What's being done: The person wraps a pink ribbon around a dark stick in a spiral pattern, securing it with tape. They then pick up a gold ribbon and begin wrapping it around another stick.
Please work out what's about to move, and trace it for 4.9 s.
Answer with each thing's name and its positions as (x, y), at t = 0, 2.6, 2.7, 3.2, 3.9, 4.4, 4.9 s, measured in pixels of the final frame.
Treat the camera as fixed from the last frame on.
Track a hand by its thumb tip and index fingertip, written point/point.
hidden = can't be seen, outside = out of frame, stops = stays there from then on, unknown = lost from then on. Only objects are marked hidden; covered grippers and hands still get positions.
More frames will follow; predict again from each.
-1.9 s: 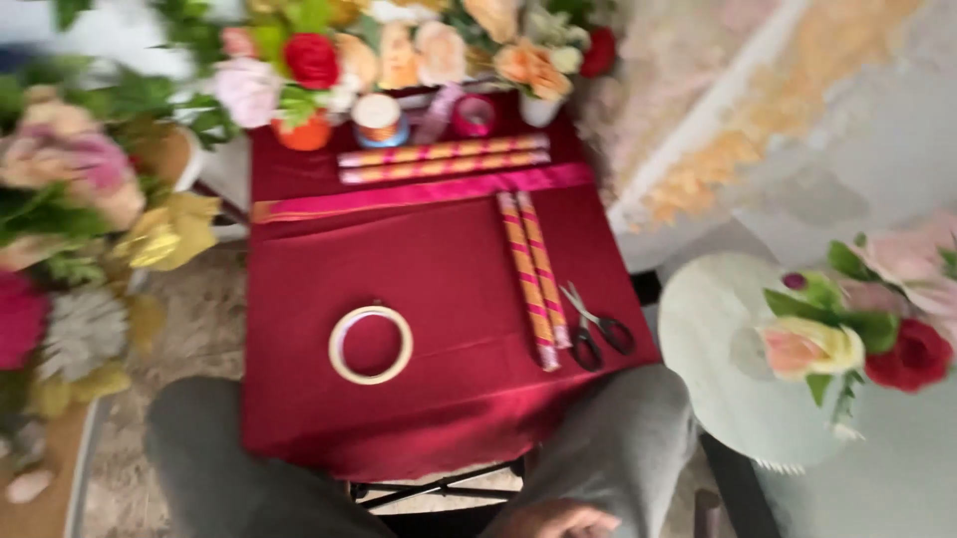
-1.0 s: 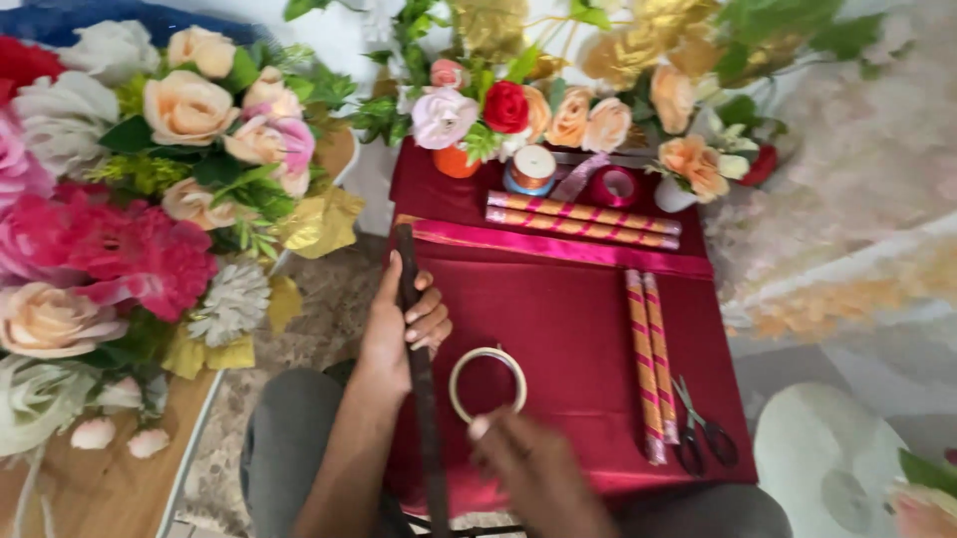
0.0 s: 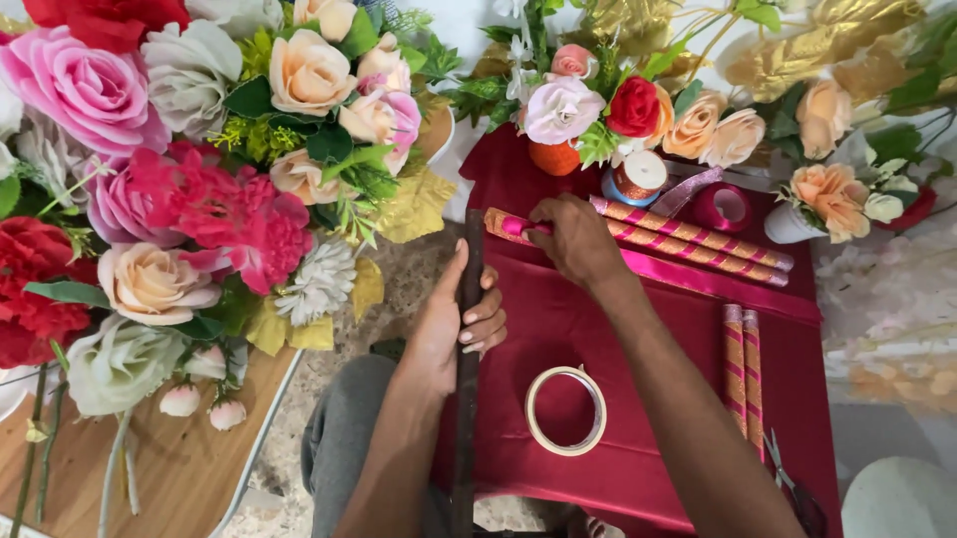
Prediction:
dark wooden stick: (468, 374) (593, 445) (643, 468) (758, 492) (766, 463) (782, 441) (779, 448)
pink satin ribbon strip: (658, 271) hidden outside (759, 480) (745, 473) (738, 469) (721, 461)
left hand: (461, 241)/(488, 283) (642, 317)/(650, 373) (708, 340)/(713, 407) (849, 419)/(810, 470) (847, 424)/(790, 460) (873, 431)/(793, 467) (871, 426)/(797, 472)
right hand: (532, 238)/(533, 221) outside outside (876, 428)/(872, 427) (861, 412)/(858, 425) (851, 416)/(864, 382) (844, 422)/(847, 381)

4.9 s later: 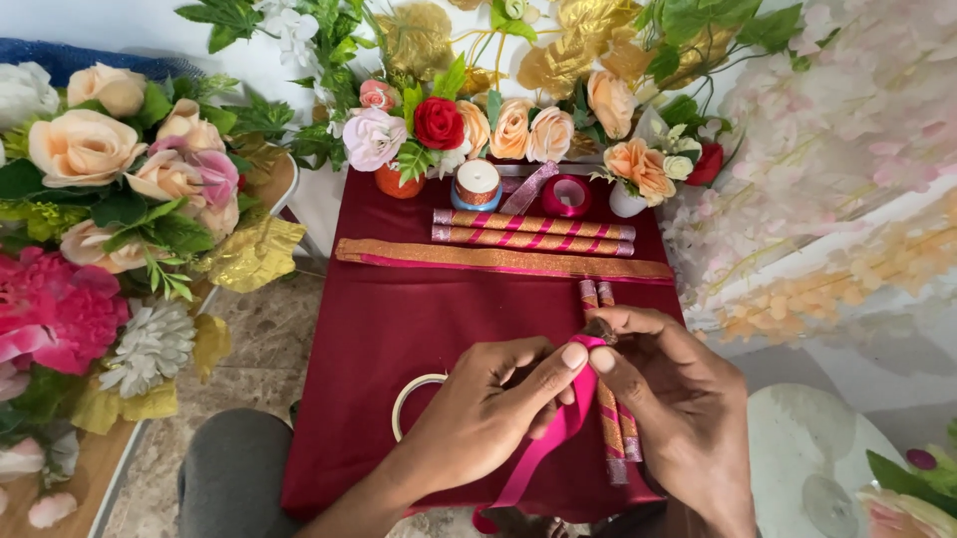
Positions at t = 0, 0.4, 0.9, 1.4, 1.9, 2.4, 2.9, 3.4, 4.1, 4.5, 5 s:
dark wooden stick: (523, 392) (544, 381) (566, 370) (578, 391) (592, 392) (468, 454) (429, 423) (428, 417) (425, 419) (421, 419) (413, 425)
pink satin ribbon strip: (561, 426) (557, 432) (579, 444) (586, 459) (594, 456) (586, 472) (540, 462) (535, 453) (534, 452) (529, 469) (533, 462)
small piece of white tape: hidden hidden hidden hidden outside outside (600, 378) (592, 372) hidden hidden (589, 361)
left hand: (581, 351)/(551, 411) (567, 361)/(556, 405) (565, 384)/(500, 456) (577, 407)/(507, 469) (582, 419)/(535, 469) (618, 426)/(550, 456) (585, 398)/(525, 418) (580, 391)/(514, 414) (580, 390)/(517, 411) (577, 393)/(524, 400) (575, 384)/(522, 390)
right hand: (600, 357)/(601, 320) (598, 365)/(604, 322) outside outside outside outside (612, 380)/(596, 374) (594, 369)/(592, 377) (588, 377)/(601, 381) (601, 377)/(588, 343) (591, 354)/(576, 356)

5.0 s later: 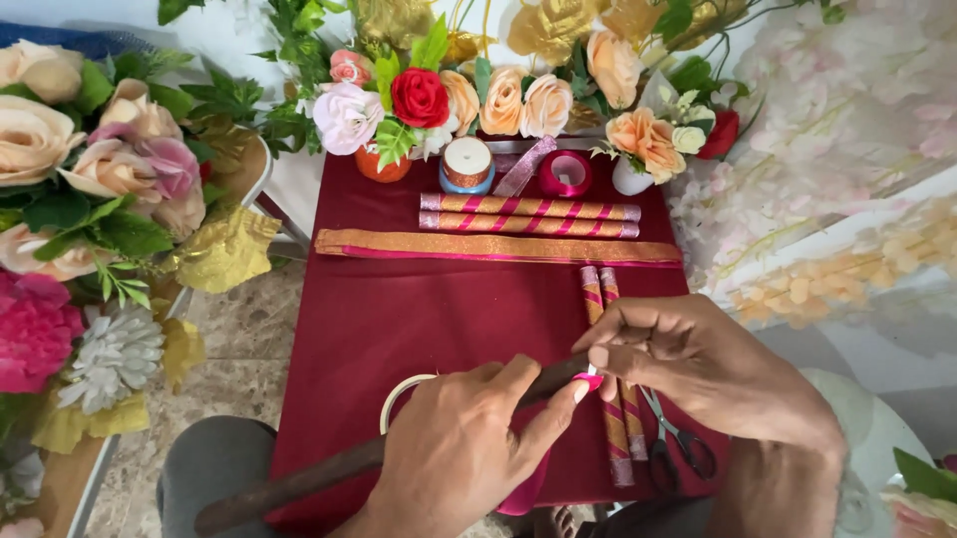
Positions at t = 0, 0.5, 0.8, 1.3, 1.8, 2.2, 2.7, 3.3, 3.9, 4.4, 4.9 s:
dark wooden stick: (398, 444) (396, 443) (422, 431) (460, 435) (474, 422) (473, 418) (475, 424) (502, 417) (493, 400) stops
pink satin ribbon strip: (531, 481) (532, 469) (544, 449) (549, 429) (555, 416) (558, 415) (567, 425) (578, 419) (589, 416) stops
small piece of white tape: (592, 368) (588, 352) (586, 342) hidden hidden hidden hidden hidden hidden hidden hidden
left hand: (577, 393)/(518, 400) (574, 387)/(514, 398) (573, 381)/(518, 398) (533, 315)/(516, 390) (521, 294)/(509, 377) (522, 295)/(503, 383) (523, 303)/(500, 389) (550, 322)/(536, 395) (512, 287)/(507, 375) (507, 293)/(504, 387) (510, 287)/(498, 380)
right hand: (594, 361)/(577, 361) (582, 371)/(568, 354) (588, 353)/(563, 353) (550, 343)/(551, 350) (548, 333)/(557, 355) (547, 335)/(560, 355) (543, 349)/(528, 338) (572, 329)/(569, 328) (549, 327)/(551, 353) stops

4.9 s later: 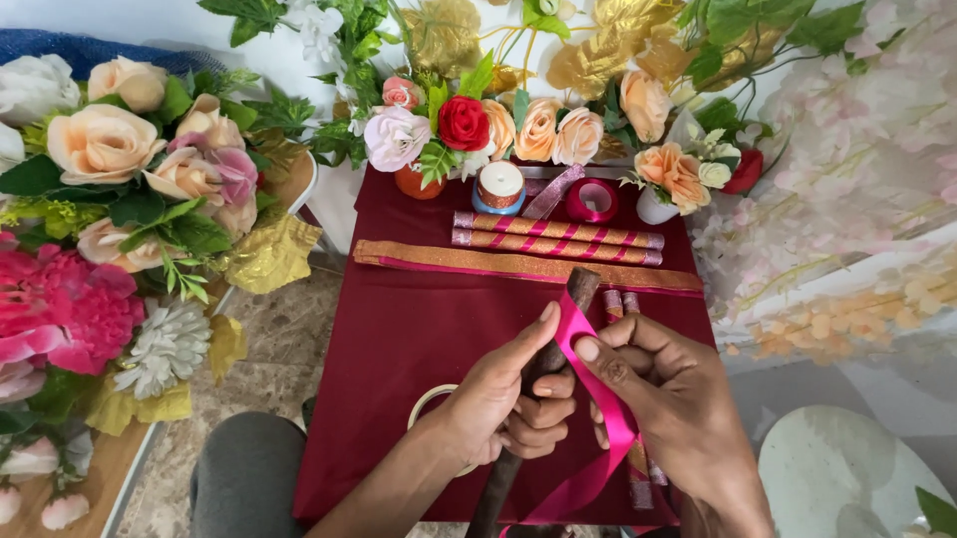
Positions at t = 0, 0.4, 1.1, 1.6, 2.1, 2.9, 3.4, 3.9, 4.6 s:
small piece of white tape: hidden hidden (613, 300) (619, 288) (599, 269) (591, 265) (593, 270) (594, 278) (607, 263)
left hand: (550, 304)/(534, 392) (547, 310)/(530, 397) (563, 316)/(557, 418) (571, 319)/(548, 398) (554, 304)/(542, 387) (549, 301)/(538, 392) (550, 307)/(532, 397) (554, 316)/(529, 401) (572, 321)/(551, 398)
right hand: (584, 350)/(591, 370) (581, 356)/(592, 373) (587, 360)/(575, 372) (594, 347)/(587, 351) (585, 348)/(582, 371) (585, 347)/(588, 373) (584, 350)/(590, 376) (580, 359)/(562, 345) (590, 342)/(584, 347)

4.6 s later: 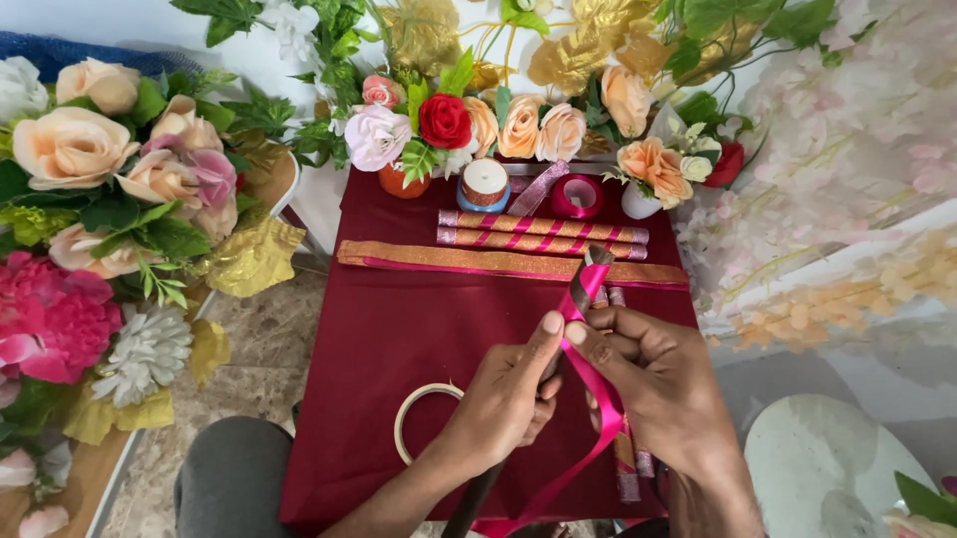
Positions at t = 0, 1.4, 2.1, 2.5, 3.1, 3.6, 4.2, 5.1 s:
dark wooden stick: (528, 398) (523, 390) (539, 388) (535, 385) (520, 372) (519, 375) stops
pink satin ribbon strip: (610, 409) (600, 401) (615, 401) (610, 397) (600, 389) (597, 388) (598, 391) (591, 396)
left hand: (555, 315)/(536, 392) (539, 305)/(518, 392) (558, 316)/(549, 401) (555, 313)/(537, 394) (525, 288)/(518, 371) (526, 290)/(517, 375) (529, 290)/(515, 378) (527, 298)/(509, 383)
right hand: (573, 336)/(568, 341) (564, 344)/(574, 363) (580, 339)/(568, 336) (575, 338)/(566, 330) (569, 333)/(572, 353) (565, 335)/(574, 355) (564, 338)/(575, 365) (556, 346)/(565, 366)

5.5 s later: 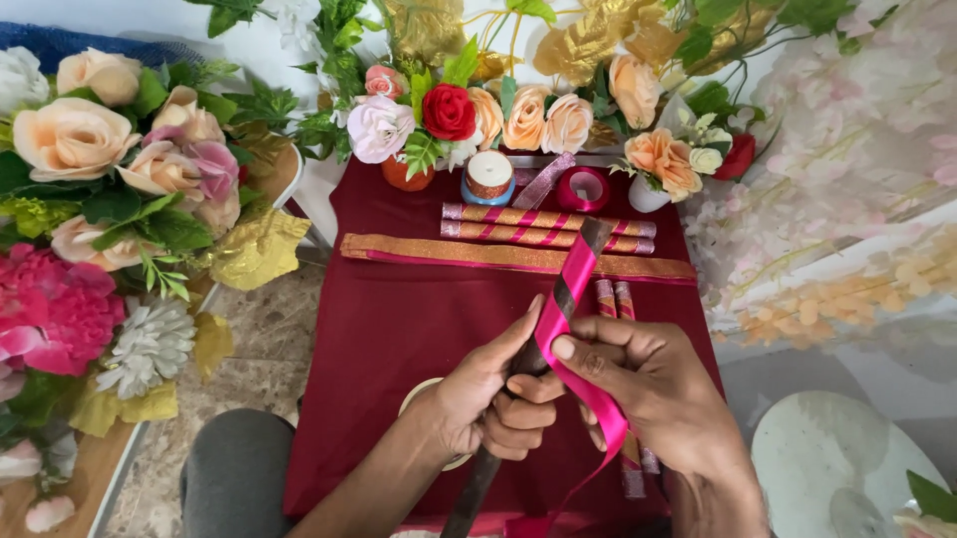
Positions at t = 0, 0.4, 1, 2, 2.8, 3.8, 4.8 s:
dark wooden stick: (522, 380) (550, 363) (545, 363) (535, 362) (543, 371) (534, 348) (539, 350)
pink satin ribbon strip: (598, 399) (612, 392) (606, 389) (600, 384) (606, 388) (596, 379) (597, 381)
small piece of white tape: hidden hidden hidden hidden (635, 217) (598, 186) (611, 188)
left hand: (533, 301)/(511, 386) (556, 306)/(556, 395) (557, 307)/(533, 381) (541, 290)/(530, 376) (553, 295)/(549, 396) (537, 287)/(522, 370) (541, 288)/(527, 373)
right hand: (559, 351)/(541, 337) (581, 336)/(568, 329) (580, 333)/(571, 325) (570, 334)/(576, 350) (575, 343)/(564, 334) (570, 332)/(569, 345) (571, 336)/(574, 355)

